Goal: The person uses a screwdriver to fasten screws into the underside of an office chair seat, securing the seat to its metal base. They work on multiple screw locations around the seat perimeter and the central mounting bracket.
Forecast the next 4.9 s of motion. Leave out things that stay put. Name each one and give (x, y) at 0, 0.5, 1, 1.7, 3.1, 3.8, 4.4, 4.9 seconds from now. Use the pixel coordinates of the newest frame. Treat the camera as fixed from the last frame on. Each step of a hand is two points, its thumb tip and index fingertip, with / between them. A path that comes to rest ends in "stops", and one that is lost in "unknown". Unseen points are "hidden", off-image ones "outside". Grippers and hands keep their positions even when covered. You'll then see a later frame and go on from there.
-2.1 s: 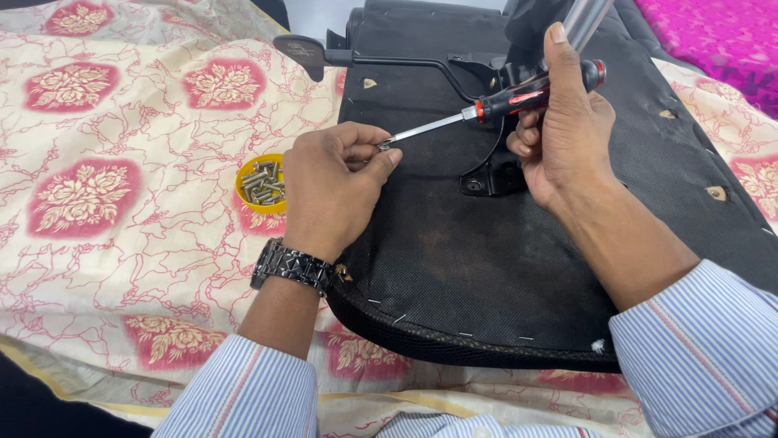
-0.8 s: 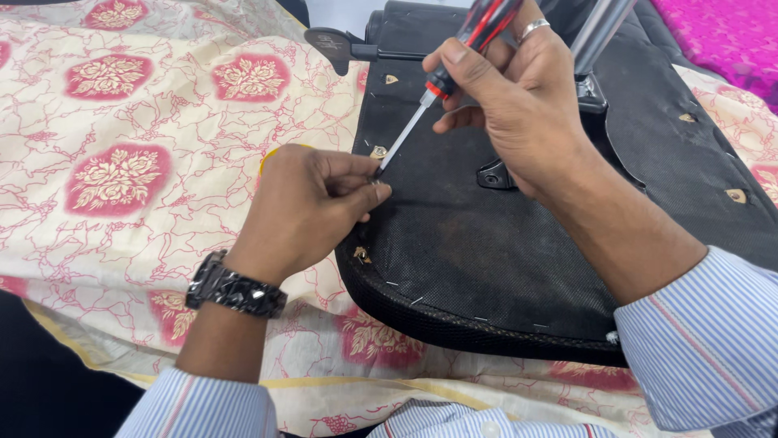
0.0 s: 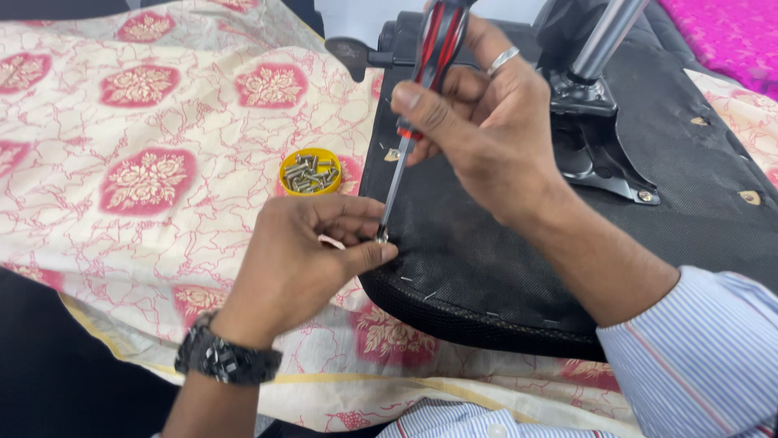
red and black screwdriver: (419, 97) (424, 83) (418, 102) (401, 104) (420, 104) (410, 108) (397, 103) (391, 105)
left hand: (390, 252)/(379, 215) (395, 247)/(377, 199) (391, 255)/(367, 199) (382, 252)/(368, 185) (388, 257)/(367, 187) (386, 258)/(365, 188) (382, 258)/(368, 196) (382, 259)/(367, 197)
right hand: (402, 93)/(421, 24) (397, 140)/(406, 63) (388, 159)/(402, 70) (374, 150)/(379, 76) (401, 154)/(405, 87) (391, 168)/(384, 100) (384, 160)/(405, 23) (374, 160)/(415, 20)

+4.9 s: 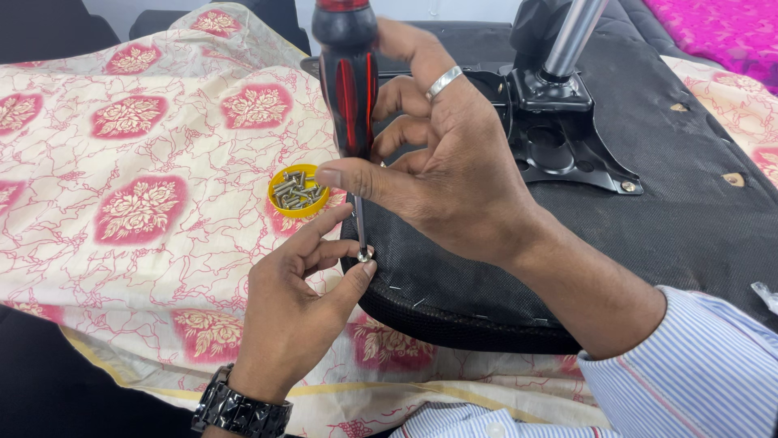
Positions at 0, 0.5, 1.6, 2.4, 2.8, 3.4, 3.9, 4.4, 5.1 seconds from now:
red and black screwdriver: (351, 122) (362, 120) (347, 120) (358, 129) (356, 126) (342, 129) (351, 136) (350, 141) (360, 136)
left hand: (365, 271)/(347, 211) (365, 274)/(344, 211) (365, 274)/(346, 217) (367, 270)/(349, 219) (364, 273)/(344, 220) (370, 273)/(362, 234) (369, 275)/(360, 248) stops
right hand: (339, 177)/(367, 38) (369, 121)/outside (334, 131)/outside (336, 123)/outside (319, 133)/outside (319, 138)/outside (325, 142)/outside (325, 167)/outside (334, 156)/outside

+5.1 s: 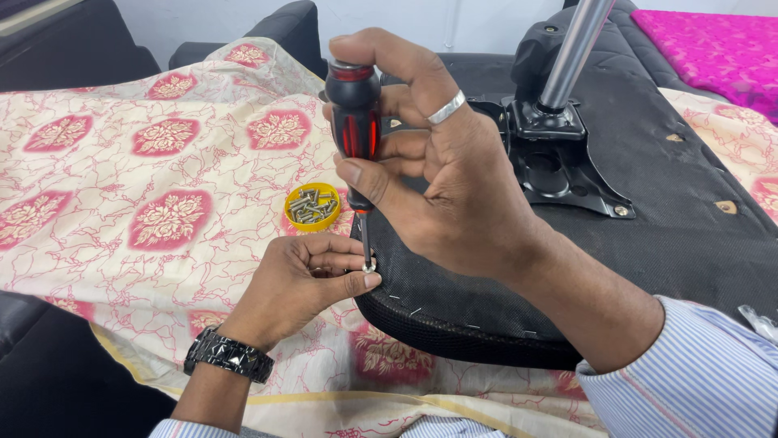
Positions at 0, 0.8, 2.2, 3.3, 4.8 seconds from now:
red and black screwdriver: (359, 155) (370, 161) (376, 156) (381, 141) (375, 136)
left hand: (371, 282)/(362, 258) (372, 281)/(363, 257) (374, 282)/(366, 257) (372, 278)/(367, 254) (386, 265)/(368, 233)
right hand: (339, 170)/(355, 50) (346, 182)/(368, 66) (354, 175)/(374, 57) (367, 157)/(394, 48) (349, 152)/(380, 49)

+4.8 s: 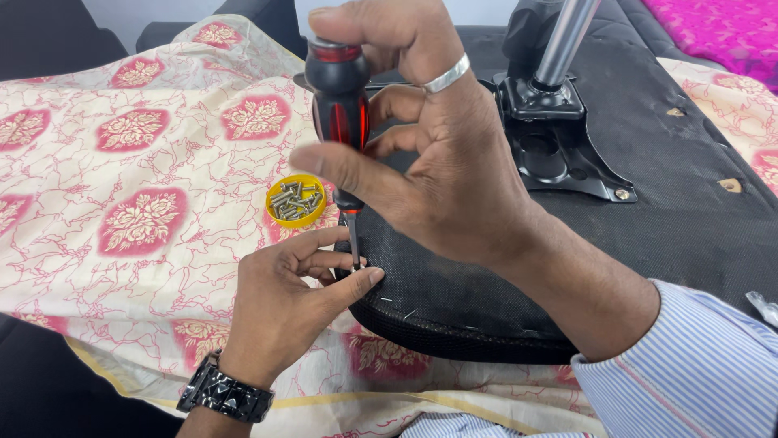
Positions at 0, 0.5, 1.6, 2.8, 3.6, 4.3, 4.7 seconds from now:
red and black screwdriver: (344, 141) (343, 130) (334, 136) (335, 128) (338, 126) (334, 131) (337, 134)
left hand: (372, 276)/(350, 238) (369, 276)/(354, 244) (365, 276)/(355, 250) (364, 276)/(354, 247) (363, 276)/(352, 251) stops
right hand: (314, 161)/(341, 30) (334, 139)/(355, 25) (312, 152)/(336, 49) (326, 148)/(340, 29) (307, 135)/(337, 28) (321, 120)/(330, 28) (320, 125)/(334, 33)

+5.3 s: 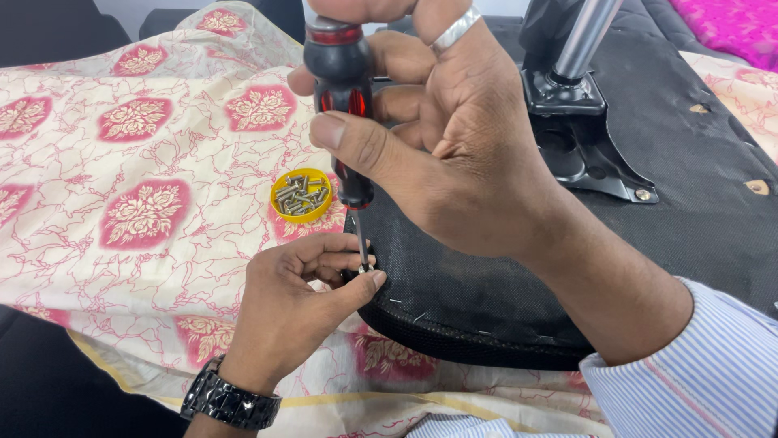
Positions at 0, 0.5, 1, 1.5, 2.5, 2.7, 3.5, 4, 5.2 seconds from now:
red and black screwdriver: (348, 130) (342, 132) (345, 129) (344, 129) (342, 127) (340, 129) (331, 130) (333, 129) (352, 126)
right hand: (338, 132)/(348, 21) (322, 144)/(346, 22) (323, 140)/(349, 12) (334, 133)/(348, 19) (328, 144)/(339, 11) (309, 159)/(335, 15) (317, 152)/(330, 47) (316, 146)/(338, 51) (318, 136)/(357, 44)

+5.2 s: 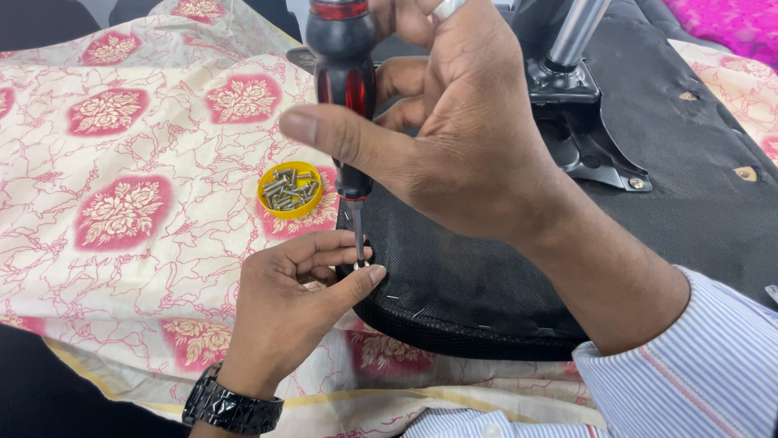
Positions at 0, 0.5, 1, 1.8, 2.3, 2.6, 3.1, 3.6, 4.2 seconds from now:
right hand: (311, 126)/(352, 23) (307, 113)/(345, 50) (304, 129)/(364, 31) (313, 143)/(349, 26) (315, 148)/(356, 47) (316, 127)/outside (315, 127)/(332, 8) (312, 129)/(370, 37) (291, 125)/(373, 34)

